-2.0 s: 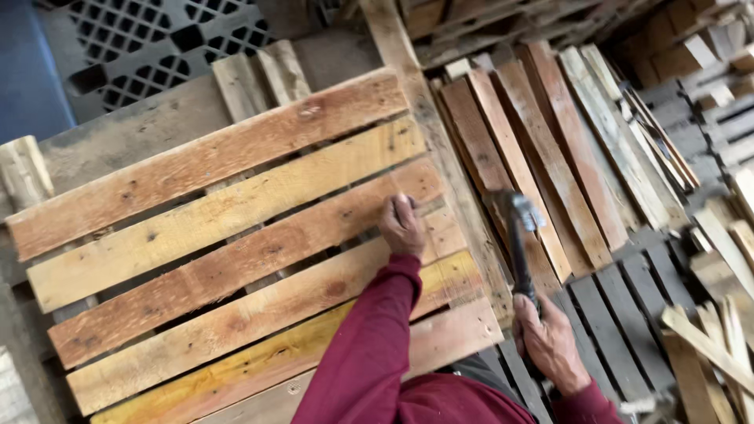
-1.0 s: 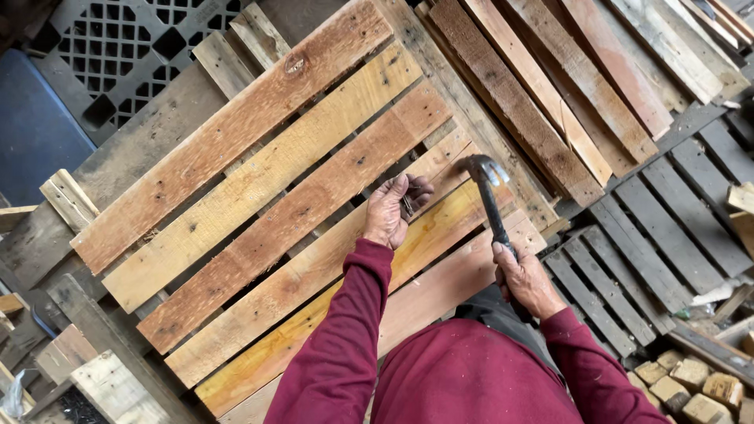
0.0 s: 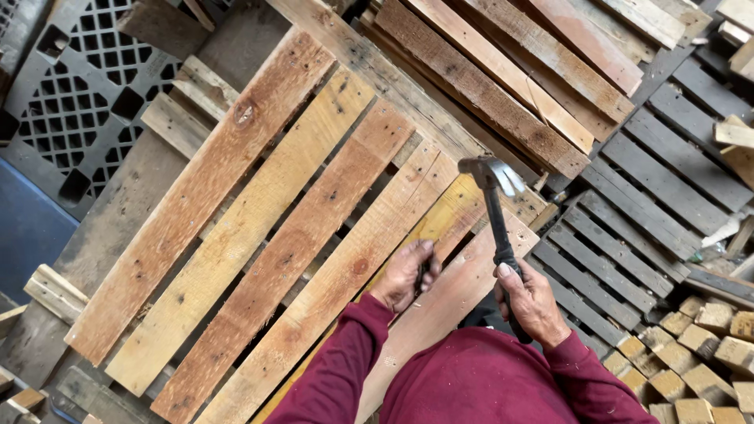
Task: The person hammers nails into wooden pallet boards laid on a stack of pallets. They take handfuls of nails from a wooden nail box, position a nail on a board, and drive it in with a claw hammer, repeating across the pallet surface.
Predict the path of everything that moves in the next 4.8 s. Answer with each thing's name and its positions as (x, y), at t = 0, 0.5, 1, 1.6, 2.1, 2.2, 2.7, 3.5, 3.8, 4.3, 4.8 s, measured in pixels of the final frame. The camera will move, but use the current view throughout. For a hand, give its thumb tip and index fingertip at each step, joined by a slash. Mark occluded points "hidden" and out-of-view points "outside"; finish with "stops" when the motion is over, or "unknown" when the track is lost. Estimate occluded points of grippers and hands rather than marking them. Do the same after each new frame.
claw hammer with black handle: (496, 218) (486, 218) (506, 212) (608, 217) (558, 196) (504, 205) (494, 204) (473, 140) (479, 142) (476, 140) (472, 142)
small bunch of nails: (423, 271) (415, 186) (427, 168) (399, 191) (398, 193) (400, 190) (397, 188) hidden hidden (409, 281) (459, 251)
left hand: (428, 243)/(432, 253) (420, 180)/(421, 182) (445, 168)/(441, 161) (405, 182)/(403, 178) (404, 191)/(403, 187) (401, 188)/(402, 181) (397, 182)/(397, 174) (408, 301)/(359, 274) (406, 303)/(361, 275) (401, 264)/(406, 255) (448, 230)/(450, 230)
right hand: (503, 268)/(497, 277) (496, 265)/(496, 278) (507, 269)/(502, 271) (528, 261)/(513, 252) (519, 240)/(512, 242) (520, 252)/(517, 264) (503, 251)/(501, 264) (487, 195)/(494, 182) (489, 198)/(497, 185) (486, 198)/(495, 187) (483, 202)/(493, 184)

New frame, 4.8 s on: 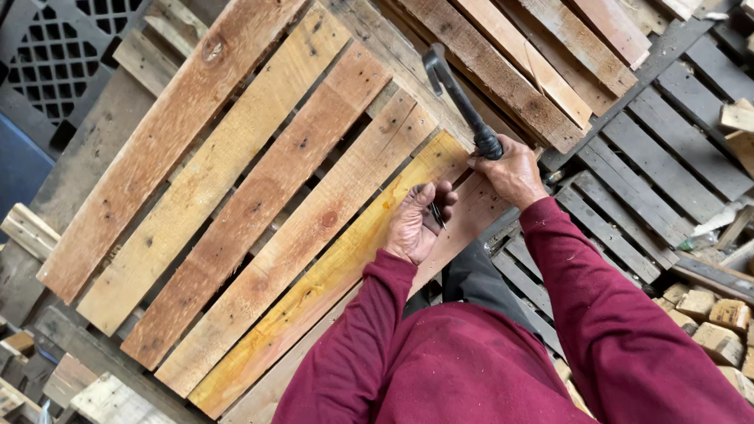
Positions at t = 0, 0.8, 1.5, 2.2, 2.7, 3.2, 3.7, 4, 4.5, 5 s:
claw hammer with black handle: (459, 99) (450, 115) (506, 214) (502, 219) (507, 213) (503, 215) (649, 251) (496, 219) (494, 210) (486, 205)
small bunch of nails: (436, 211) (407, 178) (436, 162) (448, 167) (426, 157) (418, 150) (420, 146) (422, 149) (420, 156) (400, 153)
left hand: (426, 188)/(428, 188) (414, 157)/(421, 159) (448, 160)/(443, 155) (462, 168)/(461, 154) (438, 155)/(432, 146) (423, 149)/(427, 140) (426, 148)/(427, 130) (426, 148)/(427, 129) (430, 151)/(430, 150) (425, 148)/(422, 144)
right hand: (466, 164)/(479, 146) (465, 171)/(479, 151) (479, 264)/(496, 263) (497, 262)/(493, 272) (507, 252)/(509, 270) (497, 254)/(498, 273) (610, 281)/(566, 253) (490, 245)/(498, 267) (494, 245)/(496, 268) (486, 249)/(483, 268)

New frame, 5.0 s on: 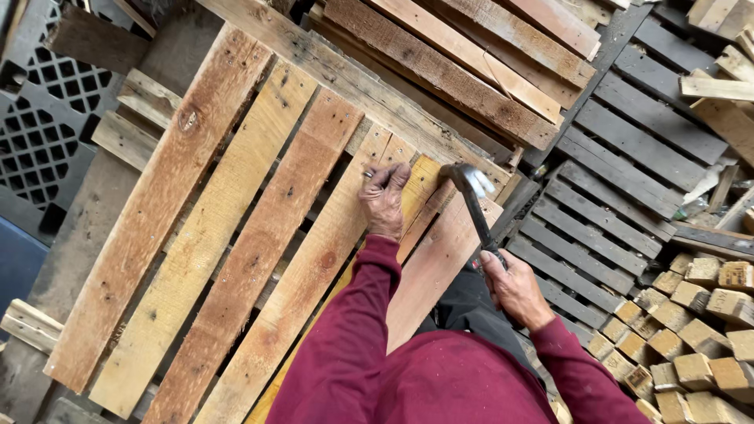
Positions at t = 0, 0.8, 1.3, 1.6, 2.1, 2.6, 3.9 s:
claw hammer with black handle: (476, 212) (477, 225) (476, 203) (669, 290) (676, 322) (689, 320) (535, 217)
small bunch of nails: (383, 178) (411, 169) (422, 172) (388, 165) (384, 169) stops
left hand: (406, 169)/(403, 166) (424, 167)/(420, 158) (425, 167)/(426, 157) (395, 167)/(390, 157) (392, 165)/(390, 162) stops
right hand: (485, 256)/(486, 274) (480, 265)/(483, 279) (484, 248)/(486, 264) (595, 314)/(552, 277) (642, 360)/(560, 267) (636, 305)/(602, 276) (495, 243)/(495, 251)

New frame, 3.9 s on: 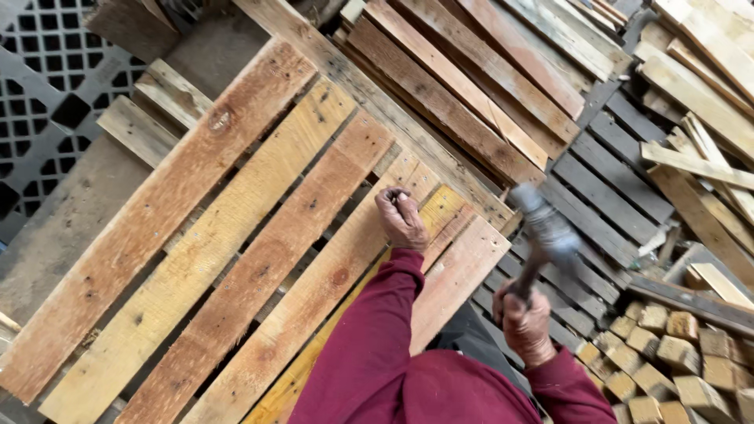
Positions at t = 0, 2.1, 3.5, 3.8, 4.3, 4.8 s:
claw hammer with black handle: (536, 259) (377, 223) (165, 349) (197, 311) (167, 326) outside
small bunch of nails: (395, 197) hidden (88, 413) (41, 384) (62, 372) (54, 374)
left hand: (402, 193)/(403, 190) outside (65, 407)/(77, 395) (20, 381)/(24, 373) (64, 367)/(51, 368) (59, 371)/(34, 368)
right hand: (499, 279)/(496, 287) (419, 252)/(427, 227) (206, 395)/(211, 371) (219, 341)/(244, 332) (191, 356)/(210, 351) (37, 405)/(71, 393)

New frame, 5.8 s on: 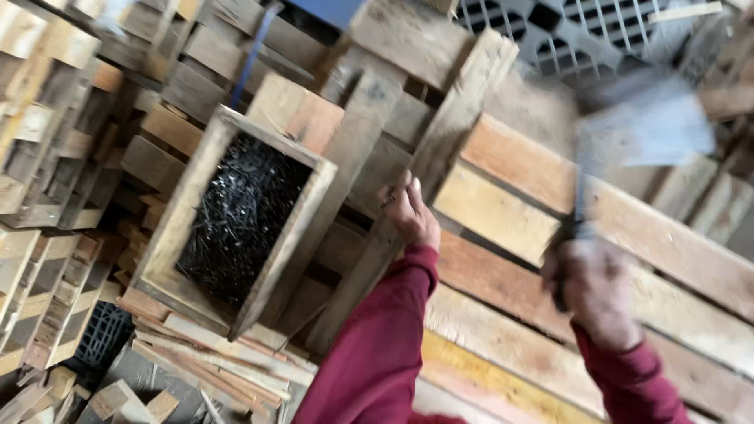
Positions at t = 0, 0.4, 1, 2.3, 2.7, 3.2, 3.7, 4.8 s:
claw hammer with black handle: (586, 188) (502, 224) (519, 248) (501, 243) (608, 301) (485, 231) (474, 311) hidden
small bunch of nails: (403, 188) (412, 192) (439, 200) hidden hidden hidden hidden hidden
left hand: (413, 174)/(407, 166) (414, 178)/(414, 170) (447, 197)/(446, 192) (398, 186)/(384, 164) (404, 181)/(399, 160) (413, 168)/(402, 151) (222, 257)/(213, 253) (194, 285)/(186, 277)
right hand: (582, 247)/(559, 243) (509, 264)/(510, 284) (518, 302)/(512, 312) (519, 279)/(519, 289) (539, 289)/(533, 285) (489, 278)/(487, 289) (477, 359)/(502, 348) (198, 276)/(192, 257)

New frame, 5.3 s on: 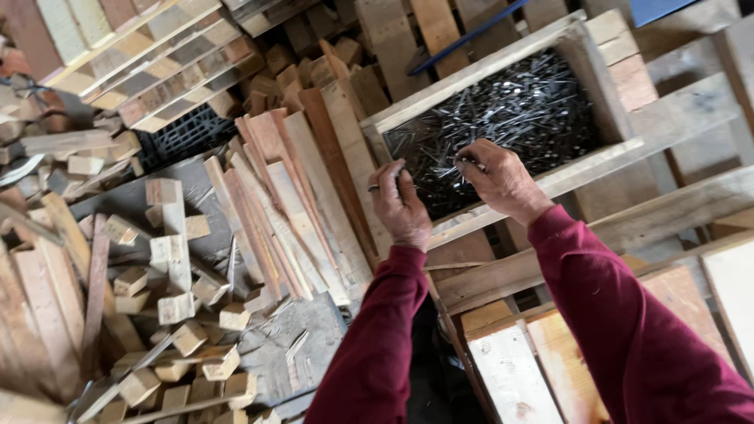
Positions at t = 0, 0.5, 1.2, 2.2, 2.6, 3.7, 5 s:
claw hammer with black handle: hidden hidden hidden (612, 372) (612, 372) (612, 372) (724, 406)
handful of dark nails: (467, 163) (471, 151) (426, 160) (434, 173) (517, 188) outside (745, 250)
left hand: (405, 168)/(402, 159) (448, 111)/(480, 118) (395, 126)/(426, 112) (418, 132)/(434, 129) (483, 154)/(509, 166) outside outside
right hand: (451, 163)/(453, 157) (475, 154)/(471, 155) (470, 170)/(468, 152) (486, 145)/(481, 140) (540, 214)/(547, 198) outside outside/(658, 422)

